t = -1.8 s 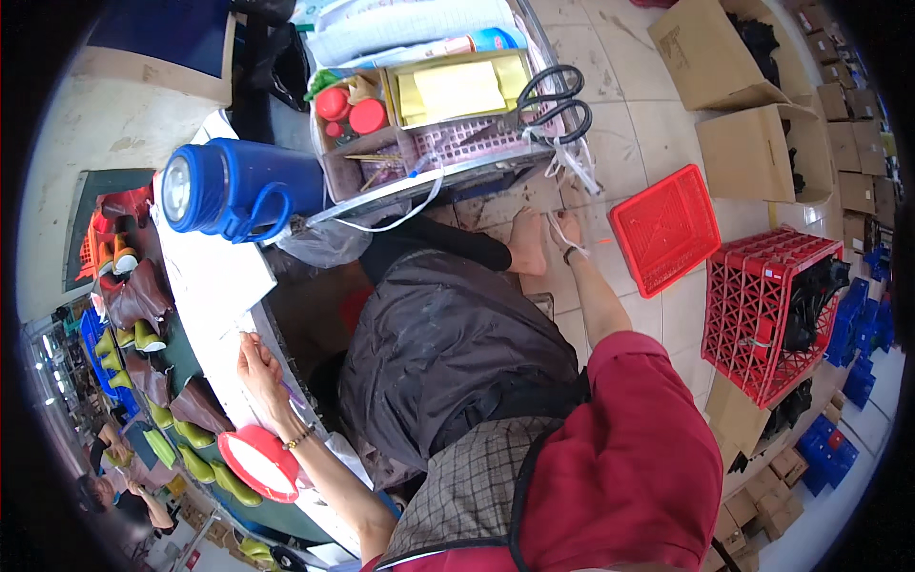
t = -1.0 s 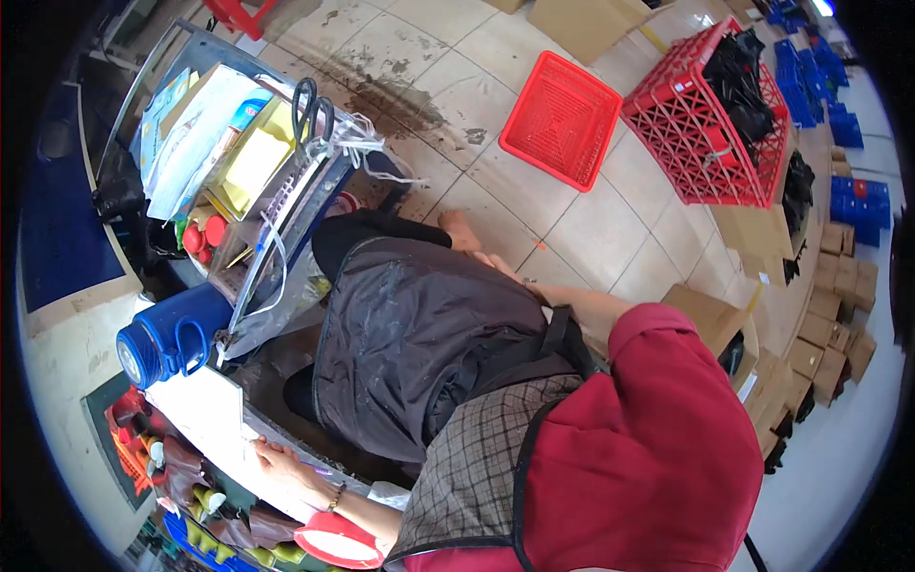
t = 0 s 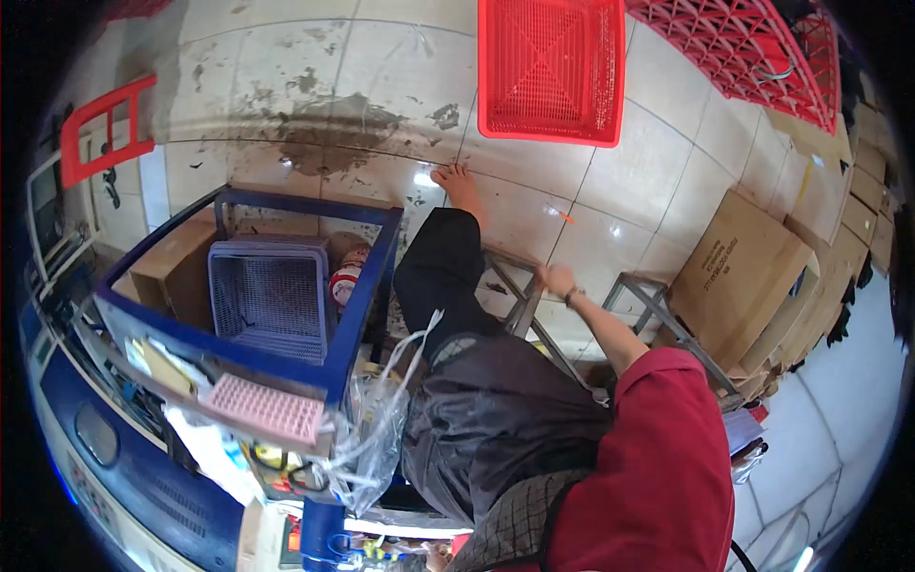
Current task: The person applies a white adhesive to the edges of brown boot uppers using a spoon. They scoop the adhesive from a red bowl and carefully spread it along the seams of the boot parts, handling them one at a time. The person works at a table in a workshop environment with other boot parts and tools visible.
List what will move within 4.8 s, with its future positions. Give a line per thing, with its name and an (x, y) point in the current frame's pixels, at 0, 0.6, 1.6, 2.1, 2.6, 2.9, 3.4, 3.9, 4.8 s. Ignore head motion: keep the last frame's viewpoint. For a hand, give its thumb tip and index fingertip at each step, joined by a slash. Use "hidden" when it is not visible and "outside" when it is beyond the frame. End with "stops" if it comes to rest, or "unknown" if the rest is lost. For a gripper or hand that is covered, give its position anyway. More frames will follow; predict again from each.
orange-handled awl: (566, 219) (566, 219) (566, 219) (526, 196) (491, 136) outside (351, 540) stops
purple and white toothbrush: hidden hidden hidden hidden hidden hidden (433, 493) (480, 481) (552, 455)
left hand: (425, 524)/(428, 524) (467, 183)/(454, 169) (463, 190)/(447, 179) (450, 252)/(436, 246) (468, 543)/(462, 544) (485, 509)/(491, 499) (439, 495)/(439, 487) (471, 462)/(474, 449) (532, 464)/(534, 452)
right hand: (534, 275)/(540, 282) (551, 219)/(556, 215) (537, 208)/(547, 207) (543, 190)/(546, 194) (495, 153)/(495, 145) (228, 490)/(202, 483) (305, 495)/(288, 492) (292, 455)/(277, 452) (300, 458)/(288, 449)

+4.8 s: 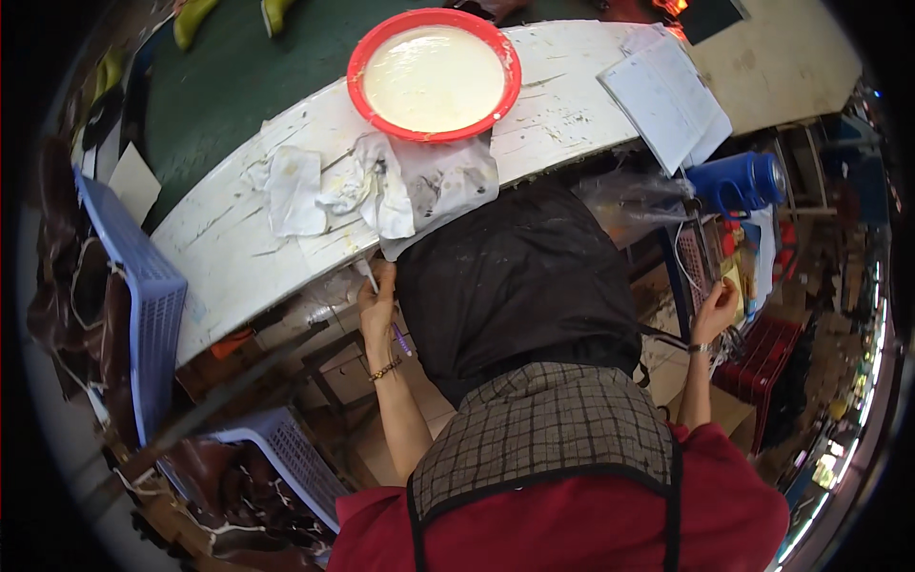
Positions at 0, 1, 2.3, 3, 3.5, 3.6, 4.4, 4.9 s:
purple and white toothbrush: (380, 297) hidden hidden (323, 334) (376, 232) (390, 214) (525, 68) (596, 147)
left hand: (393, 266)/(390, 269) (360, 340)/(368, 338) (378, 319)/(386, 327) (331, 300)/(335, 336) (366, 178)/(354, 251) (374, 149)/(359, 215) (543, 46)/(514, 54) (613, 153)/(593, 160)
right hand: (715, 280)/(717, 277) (575, 239)/(585, 229) (534, 251)/(539, 257) (580, 308)/(577, 306) (726, 288)/(711, 298) stops

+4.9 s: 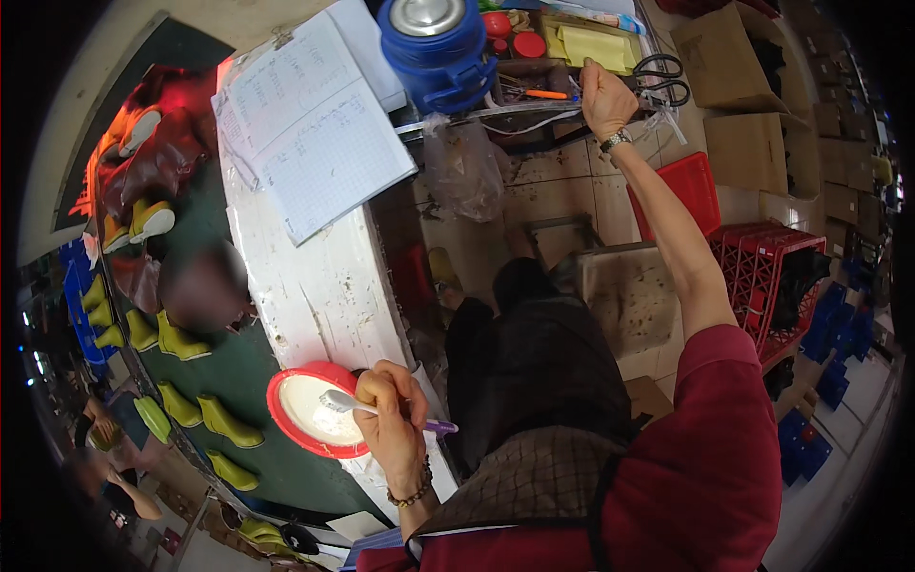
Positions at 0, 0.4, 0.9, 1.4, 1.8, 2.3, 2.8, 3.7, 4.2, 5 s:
purple and white toothbrush: (386, 415) (466, 375) (466, 328) (455, 297) (475, 326) (489, 394) (466, 399) (497, 460) (534, 485) (498, 483)
thin brass needle: hidden hidden (497, 169) (505, 185) (513, 201) (525, 224) (511, 247) (460, 330) (486, 370) (527, 430)
left hand: (386, 375)/(395, 405) (469, 339)/(480, 338) (470, 304)/(490, 329) (465, 284)/(479, 302) (480, 304)/(497, 321) (517, 404)/(500, 380) (485, 391)/(481, 390) (504, 446)/(493, 442) (546, 469)/(529, 470) (494, 474)/(487, 471)
right hand: (585, 62)/(585, 77) (609, 101)/(592, 114) (490, 192)/(492, 189) (474, 190)/(474, 183) (491, 211)/(491, 202) (530, 249)/(525, 233) (460, 274)/(455, 280) (474, 353)/(485, 342) (569, 464)/(548, 467) (527, 456)/(524, 445)

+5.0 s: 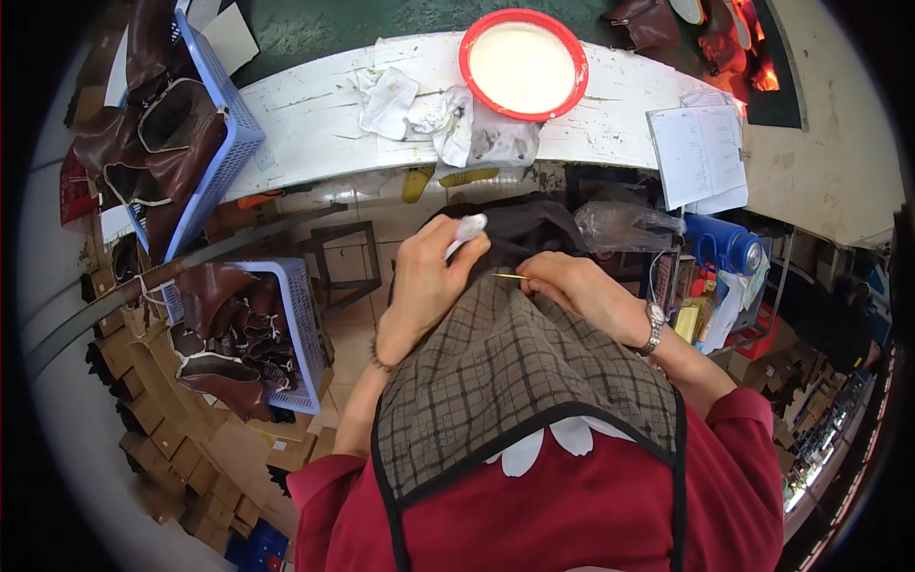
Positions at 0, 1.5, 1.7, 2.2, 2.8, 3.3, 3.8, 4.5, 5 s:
purple and white toothbrush: (450, 246) (466, 218) (553, 222) (632, 84) (624, 104) (623, 94) (634, 83) (531, 131) (668, 108)
left hand: (484, 244)/(472, 235) (467, 207)/(462, 187) (568, 205)/(555, 167) (441, 291)/(446, 301) (365, 144)/(377, 154) (388, 192)/(401, 198) (328, 223)/(347, 240) (439, 175)/(451, 119) (207, 152)/(190, 106)
right hand: (536, 283)/(531, 277) (579, 304)/(551, 291) (566, 233)/(543, 201) (627, 88)/(627, 96) (623, 109)/(628, 104) (620, 96)/(622, 93) (630, 85)/(631, 87) (512, 140)/(508, 123) (656, 90)/(638, 107)

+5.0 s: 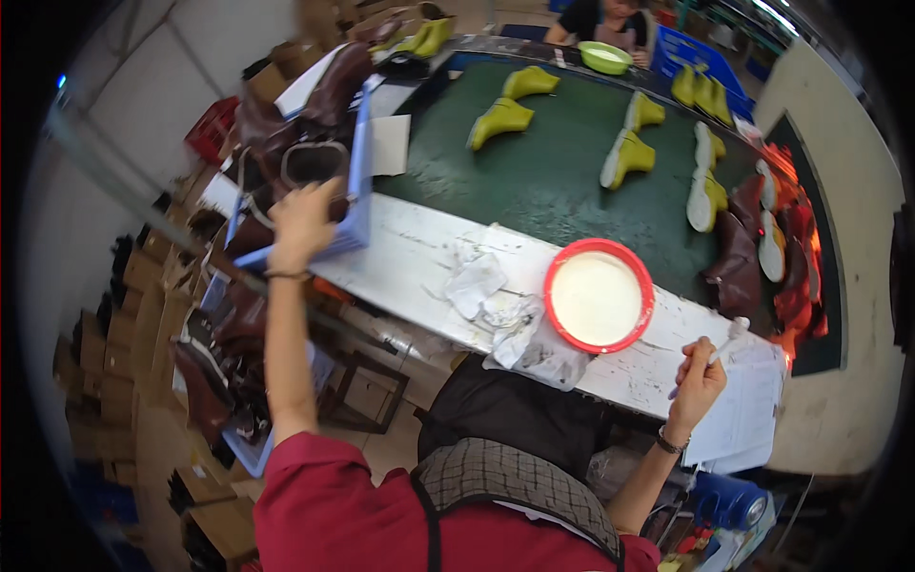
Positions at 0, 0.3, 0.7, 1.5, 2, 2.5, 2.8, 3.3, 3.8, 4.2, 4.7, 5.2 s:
purple and white toothbrush: (711, 357) (691, 360) (641, 327) (630, 332) (641, 334) (647, 334) (631, 306) (596, 288) (574, 276) (643, 311) (640, 332) (614, 314)
brown leather boot upper: (297, 217) (284, 187) (306, 105) (452, 256) (415, 257) (433, 246) (467, 318) (497, 301) (473, 323) (447, 250) (445, 258) (532, 259)
left hand: (324, 219)/(336, 173) (269, 190)/(281, 157) (264, 165)/(228, 133) (477, 249)/(430, 202) (411, 234)/(441, 206) (440, 237)/(438, 208) (485, 303)/(484, 291) (508, 274)/(509, 263) (493, 308)/(498, 293) (455, 227)/(446, 203) (435, 307)/(426, 242) (479, 312)/(497, 254)
right hand: (704, 338)/(684, 355) (679, 354)/(667, 361) (648, 333)/(652, 328) (640, 338)/(648, 335) (645, 342)/(652, 342) (648, 347)/(653, 344) (638, 315)/(644, 304) (604, 299)/(610, 289) (588, 280)/(590, 270) (650, 316)/(655, 313) (645, 336)/(651, 336) (626, 322)/(630, 315)

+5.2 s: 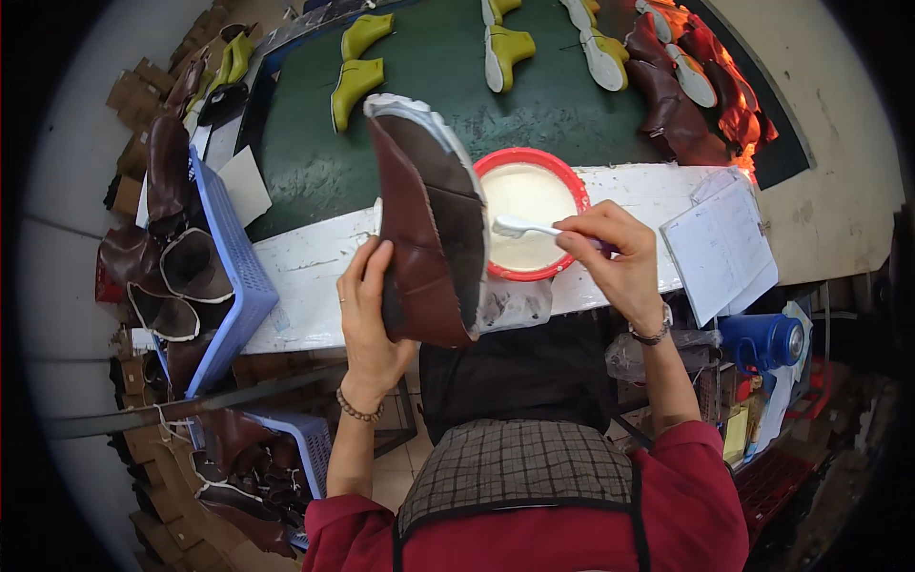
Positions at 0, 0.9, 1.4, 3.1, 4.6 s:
purple and white toothbrush: (550, 233) (542, 247) (590, 225) (525, 214) (644, 181)
brown leather boot upper: (429, 222) (415, 149) (346, 190) (451, 302) (591, 98)
left hand: (407, 309)/(383, 247) (424, 216)/(356, 178) (345, 270)/(334, 246) (376, 296)/(362, 264) (593, 120)/(589, 116)
right hand: (568, 236)/(569, 225) (558, 253)/(557, 235) (599, 227)/(604, 225) (539, 216)/(533, 198) (640, 185)/(634, 181)

